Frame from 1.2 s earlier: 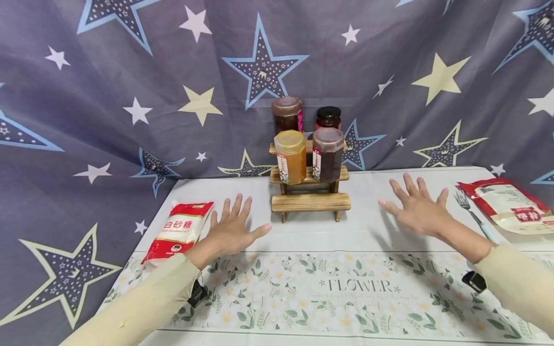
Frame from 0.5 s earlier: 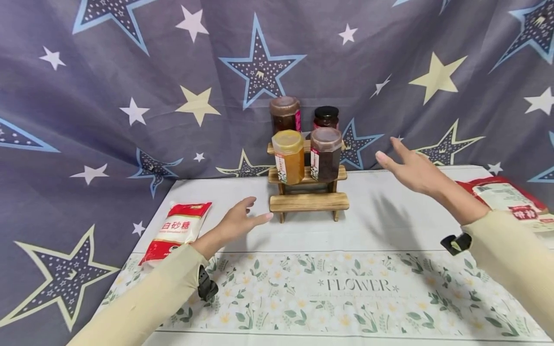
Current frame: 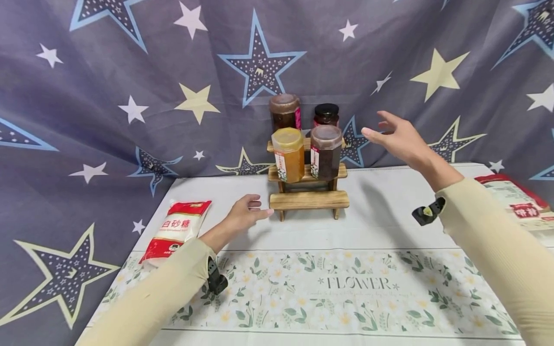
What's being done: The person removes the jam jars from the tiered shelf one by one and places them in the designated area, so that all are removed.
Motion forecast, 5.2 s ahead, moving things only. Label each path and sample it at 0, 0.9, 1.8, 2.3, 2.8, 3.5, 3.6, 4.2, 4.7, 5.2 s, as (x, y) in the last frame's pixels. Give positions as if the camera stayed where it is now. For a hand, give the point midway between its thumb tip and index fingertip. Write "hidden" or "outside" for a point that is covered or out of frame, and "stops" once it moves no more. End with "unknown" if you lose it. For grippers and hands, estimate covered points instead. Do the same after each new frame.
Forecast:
small jam jar with black lid: (326, 116) (326, 116) (325, 116) (327, 117) (350, 118) (384, 144) (385, 149) (384, 171) (381, 177) (379, 181)
left hand: (261, 203) (270, 200) stops
right hand: (363, 119) (334, 104) (319, 111) (320, 111) (344, 107) (377, 134) (379, 139) (377, 161) (376, 168) (374, 173)

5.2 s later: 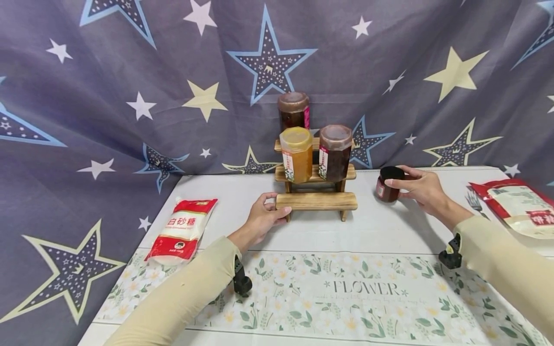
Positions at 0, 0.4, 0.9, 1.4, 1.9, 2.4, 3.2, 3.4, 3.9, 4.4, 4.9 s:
right hand: (384, 175) (386, 176) (386, 176) (391, 153) (379, 127) (341, 103) (303, 100) (297, 102) (285, 104) stops

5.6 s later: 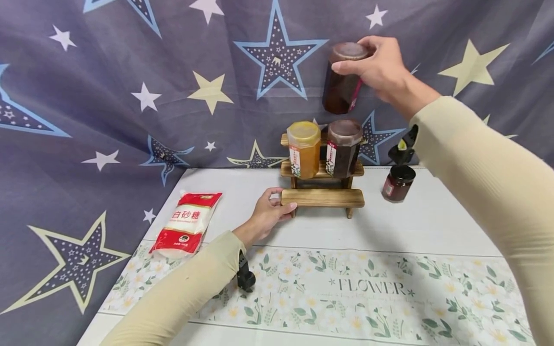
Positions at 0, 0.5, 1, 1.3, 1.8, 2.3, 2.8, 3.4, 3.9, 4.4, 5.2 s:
brown jam jar with pink label: (345, 79) (389, 85) (436, 111) (449, 126) (452, 146) (445, 162) (441, 170) (441, 169) (449, 164) stops
right hand: (335, 62) (381, 69) (427, 97) (439, 113) (442, 136) (435, 151) (433, 159) (433, 159) (443, 141) (407, 121) (345, 134)

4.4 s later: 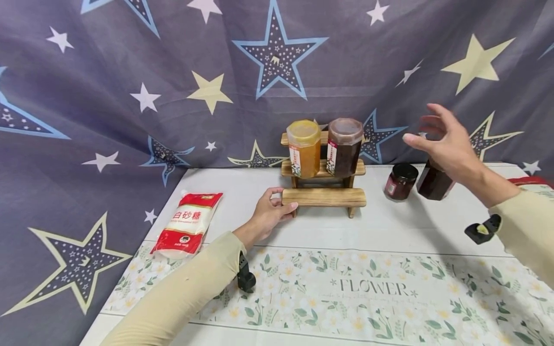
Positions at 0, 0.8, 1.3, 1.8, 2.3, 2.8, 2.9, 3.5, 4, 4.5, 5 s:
dark red jam jar with white label: (345, 147) (345, 147) (345, 147) (345, 148) (366, 149) (396, 167) (403, 169) (422, 189) (421, 199) (425, 201) (426, 201)
right hand: (409, 121) (345, 134) (337, 136) (336, 139) (357, 141) (387, 153) (395, 157) (415, 178) (412, 189) (416, 193) (424, 166)

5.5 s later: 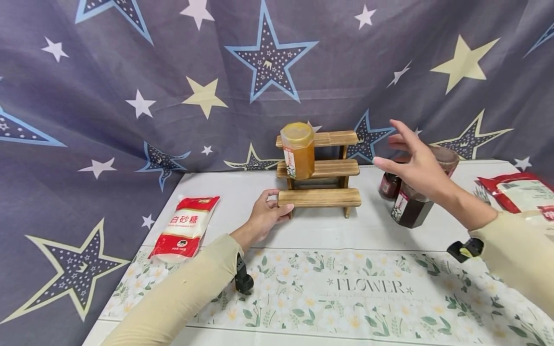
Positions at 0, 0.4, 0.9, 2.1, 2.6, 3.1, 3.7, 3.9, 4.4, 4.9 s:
yellow jam jar: (298, 151) (298, 151) (298, 151) (298, 151) (339, 148) (393, 152) (470, 158) (483, 159) (488, 175) (471, 196)
right hand: (375, 140) (338, 137) (292, 133) (287, 137) (326, 129) (380, 135) (463, 137) (478, 136) (484, 154) (463, 175)

